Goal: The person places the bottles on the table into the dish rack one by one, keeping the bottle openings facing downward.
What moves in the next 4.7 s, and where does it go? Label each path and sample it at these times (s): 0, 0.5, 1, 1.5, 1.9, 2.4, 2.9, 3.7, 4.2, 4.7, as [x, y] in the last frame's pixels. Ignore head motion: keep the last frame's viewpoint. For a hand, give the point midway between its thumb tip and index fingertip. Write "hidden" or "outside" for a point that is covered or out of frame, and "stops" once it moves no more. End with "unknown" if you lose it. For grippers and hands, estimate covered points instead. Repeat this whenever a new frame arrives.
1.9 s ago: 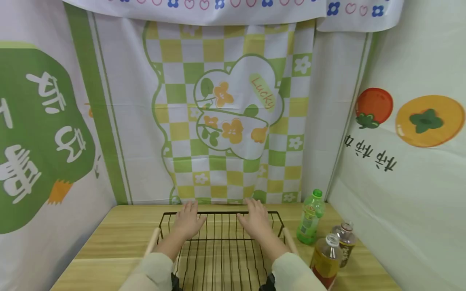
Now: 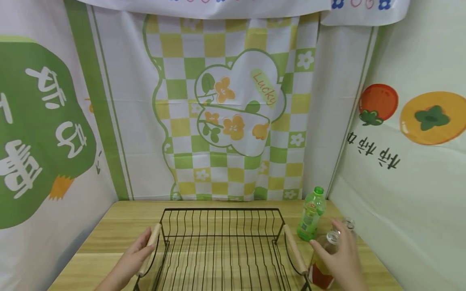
clear bottle with red and gold label: [325, 261] [325, 261] [326, 261] [326, 261] [324, 255] [315, 235] [300, 219] [265, 211] [242, 222] [231, 230]
left hand: [158, 234] [160, 235] [160, 236] [160, 235] [160, 236] [160, 236] [160, 235] [187, 212] [214, 213] [226, 218]
right hand: [322, 228] [332, 238] [331, 245] [331, 248] [327, 242] [316, 223] [300, 209] [265, 207] [243, 219] [233, 229]

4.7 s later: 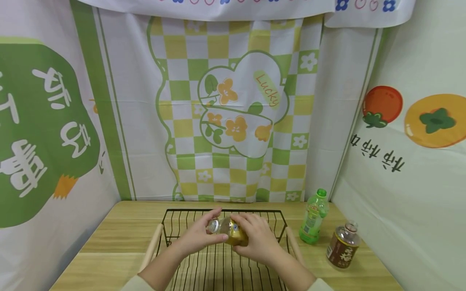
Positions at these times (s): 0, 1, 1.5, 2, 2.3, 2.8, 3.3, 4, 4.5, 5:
clear bottle with red and gold label: [234, 231] [228, 228] [225, 212] [223, 206] [226, 206] [230, 209] [227, 211] [218, 213] [204, 217] [194, 223]
left hand: [228, 219] [225, 224] [215, 212] [212, 208] [216, 212] [224, 217] [223, 221] [170, 218] [164, 227] [163, 227]
right hand: [235, 230] [235, 223] [250, 208] [248, 212] [249, 210] [249, 204] [242, 203] [232, 203] [216, 206] [206, 211]

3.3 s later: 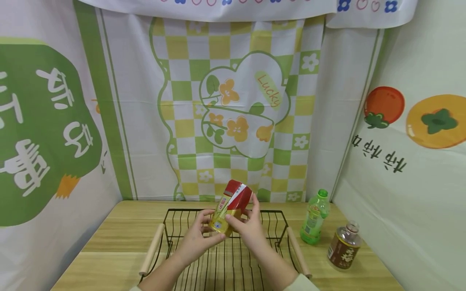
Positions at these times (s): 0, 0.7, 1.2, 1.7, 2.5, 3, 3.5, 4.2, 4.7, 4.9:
clear bottle with red and gold label: [228, 211] [220, 213] [205, 217] [196, 223] [191, 231] stops
left hand: [224, 221] [171, 218] [165, 226] stops
right hand: [244, 203] [233, 203] [217, 205] [208, 211] [202, 216] [202, 217] [204, 215] [227, 203] [263, 200] [274, 200]

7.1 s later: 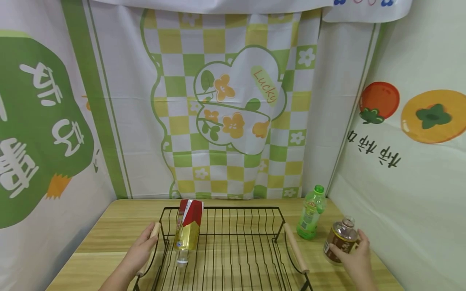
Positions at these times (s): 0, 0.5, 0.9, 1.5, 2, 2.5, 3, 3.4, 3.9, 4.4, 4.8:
clear bottle with brown label: [341, 240] [341, 240] [341, 240] [338, 236] [329, 228] [314, 219] [297, 210] [278, 211] [262, 217] [247, 229] [239, 238]
right hand: [348, 235] [347, 234] [347, 233] [345, 230] [334, 220] [317, 210] [298, 203] [280, 204] [263, 214] [248, 226] [240, 236]

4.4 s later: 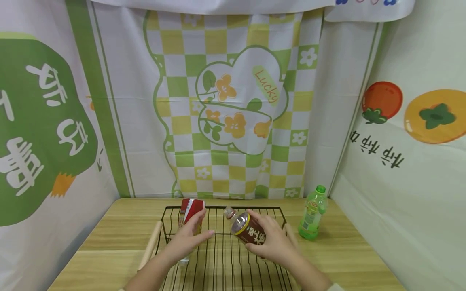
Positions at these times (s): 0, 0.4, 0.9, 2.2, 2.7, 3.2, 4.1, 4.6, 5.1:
clear bottle with brown label: [248, 229] [240, 238] [235, 244] [226, 216] [225, 210] [230, 213] [233, 214] [231, 213] [229, 219]
left hand: [214, 216] [229, 221] [233, 234] [217, 213] [215, 212] [225, 218] [229, 220] [209, 207] [161, 210]
right hand: [249, 226] [241, 235] [236, 243] [256, 211] [250, 214] [250, 211] [247, 207] [243, 205] [240, 211]

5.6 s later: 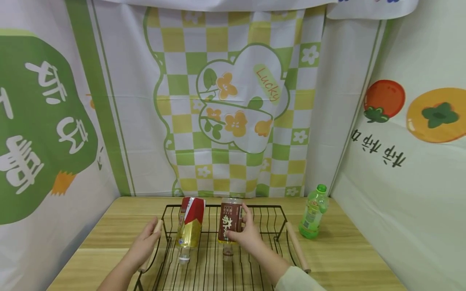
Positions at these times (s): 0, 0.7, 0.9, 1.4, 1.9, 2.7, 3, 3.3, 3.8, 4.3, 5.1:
right hand: [239, 216] [236, 217] [236, 217] [236, 217] [241, 208] [286, 187] [310, 188] [324, 193] [325, 201] stops

